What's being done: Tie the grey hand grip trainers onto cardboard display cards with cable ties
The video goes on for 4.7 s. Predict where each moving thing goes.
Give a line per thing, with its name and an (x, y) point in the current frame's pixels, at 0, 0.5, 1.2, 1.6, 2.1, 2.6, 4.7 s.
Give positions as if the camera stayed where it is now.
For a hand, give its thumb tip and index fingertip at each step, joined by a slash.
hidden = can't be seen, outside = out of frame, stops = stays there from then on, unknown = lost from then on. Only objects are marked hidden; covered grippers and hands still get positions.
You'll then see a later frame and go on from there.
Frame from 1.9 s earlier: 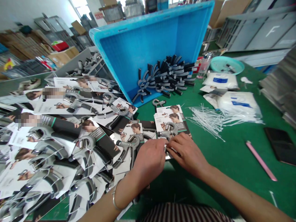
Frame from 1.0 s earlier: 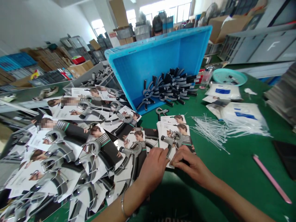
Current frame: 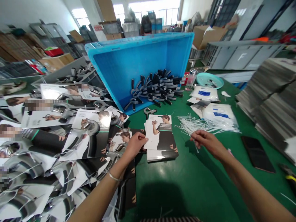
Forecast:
printed cardboard display card: (159, 133) (156, 151) (155, 151) (157, 149) (153, 149) (151, 159) hidden
white cable tie: (195, 143) (180, 150) (165, 151) (169, 161) (174, 146) (164, 142) (160, 177)
left hand: (149, 138)/(145, 139) (144, 156)/(145, 146) (156, 167)/(160, 167) (151, 172)/(155, 167) (144, 162)/(142, 162) (150, 169)/(149, 156) unknown
right hand: (192, 135)/(192, 139) (179, 144)/(178, 148) (165, 162)/(163, 163) (165, 165)/(164, 168) (176, 145)/(175, 144) (162, 143)/(162, 143) (162, 187)/(156, 192)

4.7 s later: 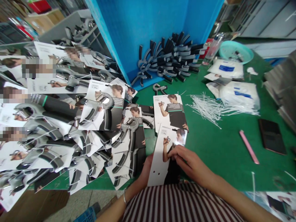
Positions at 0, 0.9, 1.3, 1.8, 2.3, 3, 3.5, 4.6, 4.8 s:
printed cardboard display card: hidden (166, 156) (169, 137) (171, 133) (174, 131) (171, 129) (182, 151) (183, 157) (181, 157)
white cable tie: (173, 149) (170, 157) (172, 136) (173, 135) hidden hidden hidden hidden hidden
white cable tie: hidden hidden hidden hidden (212, 121) (216, 128) (215, 131) (196, 140) (198, 151)
right hand: (175, 157)/(169, 160) (172, 158)/(171, 159) (173, 139)/(174, 140) (174, 138)/(175, 141) (214, 121)/(216, 121) (222, 127)/(221, 129) (213, 129)/(211, 123) (189, 142)/(182, 141) (194, 148)/(185, 150)

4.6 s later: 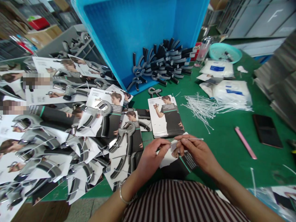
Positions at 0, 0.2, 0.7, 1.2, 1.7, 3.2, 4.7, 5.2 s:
printed cardboard display card: (178, 157) (178, 158) (181, 159) (184, 162) (188, 163) (186, 164) (186, 165) (186, 159)
white cable tie: (190, 139) (194, 150) (185, 147) (193, 146) (222, 140) (200, 134) (206, 138) (218, 132)
left hand: (168, 147)/(170, 147) (157, 159)/(165, 151) (160, 161)/(164, 150) (170, 170)/(169, 157) (172, 166)/(170, 151) (181, 161)/(180, 150) (181, 163)/(181, 159) (175, 157)/(176, 154)
right hand: (183, 141)/(177, 141) (189, 148)/(181, 150) (186, 146)/(180, 146) (197, 147)/(192, 143) (221, 138)/(219, 133) (202, 136)/(198, 136) (206, 135)/(203, 135) (220, 130)/(216, 130)

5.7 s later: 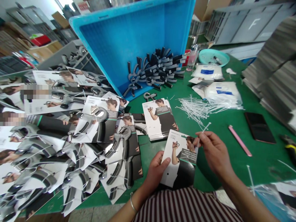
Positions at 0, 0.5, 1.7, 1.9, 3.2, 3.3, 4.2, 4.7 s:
printed cardboard display card: (179, 160) (179, 159) (174, 153) (171, 150) (175, 172) (175, 172) (180, 173) (184, 175)
white cable tie: (202, 133) (175, 175) (200, 138) (205, 131) (185, 147) (181, 152) (172, 162) (177, 162)
left hand: (170, 158)/(170, 156) (169, 157)/(169, 157) (160, 148)/(162, 150) (157, 147)/(159, 148) (167, 167)/(164, 162) (169, 166)/(166, 162) (160, 160)/(166, 166) (166, 168)/(167, 164)
right hand: (201, 135)/(197, 135) (172, 161)/(171, 166) (200, 136)/(198, 136) (205, 131)/(203, 131) (184, 147)/(183, 147) (178, 153)/(176, 151) (170, 163)/(166, 163) (175, 164)/(171, 164)

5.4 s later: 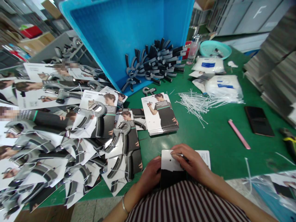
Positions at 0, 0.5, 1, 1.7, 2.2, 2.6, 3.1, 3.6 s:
printed cardboard display card: (185, 168) (183, 145) (162, 114) (170, 119) (170, 120) (168, 121) stops
white cable tie: (179, 155) (182, 117) (155, 92) (161, 100) hidden hidden hidden hidden
left hand: (167, 168)/(174, 168) (167, 142)/(175, 138) (146, 110)/(150, 108) (155, 115)/(157, 113) (158, 113)/(160, 112) (153, 115)/(154, 113) (155, 116)/(156, 115) (155, 118)/(157, 116)
right hand: (175, 156)/(172, 156) (175, 122)/(174, 123) (152, 96)/(155, 98) (160, 101)/(158, 104) (163, 104)/(161, 107) (158, 112)/(158, 108) stops

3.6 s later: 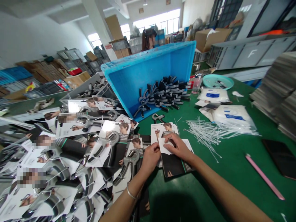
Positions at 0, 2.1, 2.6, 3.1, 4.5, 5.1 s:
printed cardboard display card: (177, 157) (177, 176) (179, 172) (201, 175) outside (209, 220)
white cable tie: hidden (178, 198) (181, 181) (184, 165) (185, 180) (184, 178)
left hand: (164, 150)/(166, 148) (167, 167)/(168, 157) (170, 169)/(169, 158) (174, 185)/(177, 180) (170, 204)/(180, 201) (172, 203)/(181, 199)
right hand: (165, 145)/(166, 142) (178, 167)/(172, 166) unknown

